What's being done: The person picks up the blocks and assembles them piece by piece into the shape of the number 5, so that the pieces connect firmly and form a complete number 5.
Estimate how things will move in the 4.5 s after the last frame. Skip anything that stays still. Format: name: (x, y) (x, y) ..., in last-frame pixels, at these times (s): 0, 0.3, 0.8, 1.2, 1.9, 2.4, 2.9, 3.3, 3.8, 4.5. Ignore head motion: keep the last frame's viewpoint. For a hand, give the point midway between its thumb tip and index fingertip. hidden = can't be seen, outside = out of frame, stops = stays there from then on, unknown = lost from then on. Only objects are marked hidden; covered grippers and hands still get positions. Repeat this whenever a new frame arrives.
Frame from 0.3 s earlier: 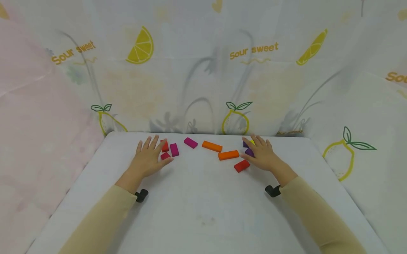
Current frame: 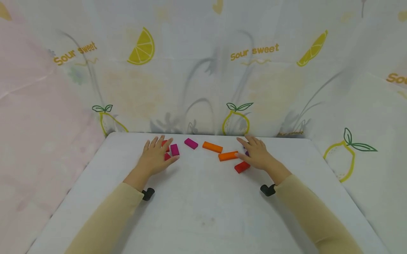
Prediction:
magenta rectangular block: (191, 143) (191, 143) (191, 143) (191, 143) (192, 143) (192, 143) (194, 144) (198, 145) (201, 146) (203, 146)
left hand: (171, 148) (179, 146) (186, 143) (190, 142) (188, 142) (187, 146) (191, 145) (194, 146) (196, 146) (198, 147)
right hand: (234, 147) (226, 145) (218, 144) (215, 144) (212, 147) (213, 149) (213, 148) (215, 147) (217, 145) (220, 145)

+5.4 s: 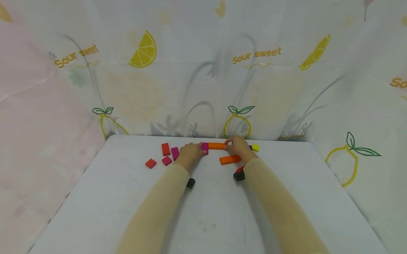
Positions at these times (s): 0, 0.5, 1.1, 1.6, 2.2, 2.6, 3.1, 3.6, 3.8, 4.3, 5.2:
small purple cube: (251, 147) (251, 147) (251, 147) (249, 148) (248, 148) (246, 148) (238, 147) (231, 147) stops
right hand: (221, 146) (221, 147) (222, 147) (232, 142) (245, 148) (244, 149) (235, 148) (228, 147) stops

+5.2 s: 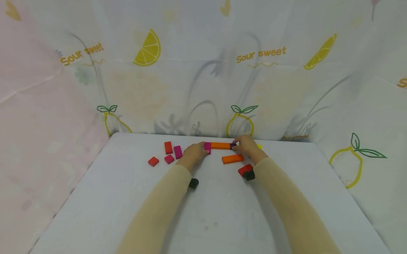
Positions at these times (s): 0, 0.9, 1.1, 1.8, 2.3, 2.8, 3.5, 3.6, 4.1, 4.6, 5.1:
magenta rectangular block: (178, 152) (178, 152) (178, 152) (179, 151) (180, 152) (186, 156) (200, 161) (202, 162) (204, 162) (206, 162) (208, 160)
long orange block: (233, 159) (233, 159) (233, 159) (232, 158) (232, 159) (230, 160) (226, 162) stops
left hand: (203, 148) (199, 148) (193, 149) (176, 151) (175, 152) (182, 156) (196, 163) (198, 164) (199, 162) (202, 162) (203, 162)
right hand: (230, 147) (231, 147) (232, 150) (233, 157) (233, 158) (231, 160) (226, 162) stops

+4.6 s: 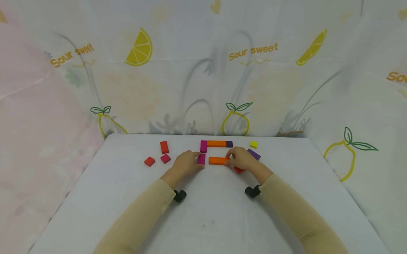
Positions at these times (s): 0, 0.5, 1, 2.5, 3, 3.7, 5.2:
right hand: (222, 161) (223, 162) (222, 162) (222, 163) (222, 163) (222, 164) (250, 142)

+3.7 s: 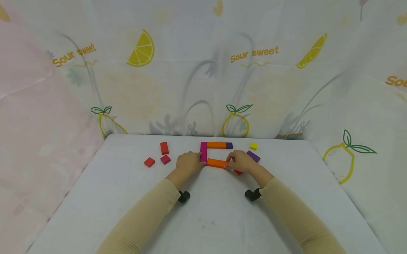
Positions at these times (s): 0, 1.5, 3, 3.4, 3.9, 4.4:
small yellow cube: (253, 146) (253, 146) (250, 146) (244, 150) (236, 158) (233, 161)
right hand: (222, 165) (250, 143) (248, 146) (241, 152) (233, 159) (229, 162)

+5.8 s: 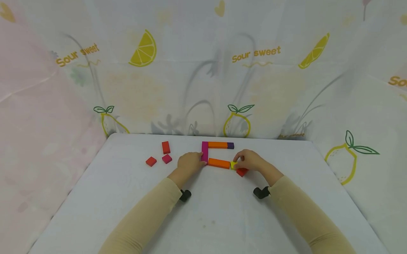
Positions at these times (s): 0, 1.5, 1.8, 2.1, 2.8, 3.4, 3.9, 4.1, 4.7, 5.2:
red rectangular block: (242, 171) (242, 171) (242, 171) (242, 171) (244, 171) (242, 178) (239, 180) stops
right hand: (230, 165) (230, 165) (234, 162) (239, 165) (240, 172) (237, 178) stops

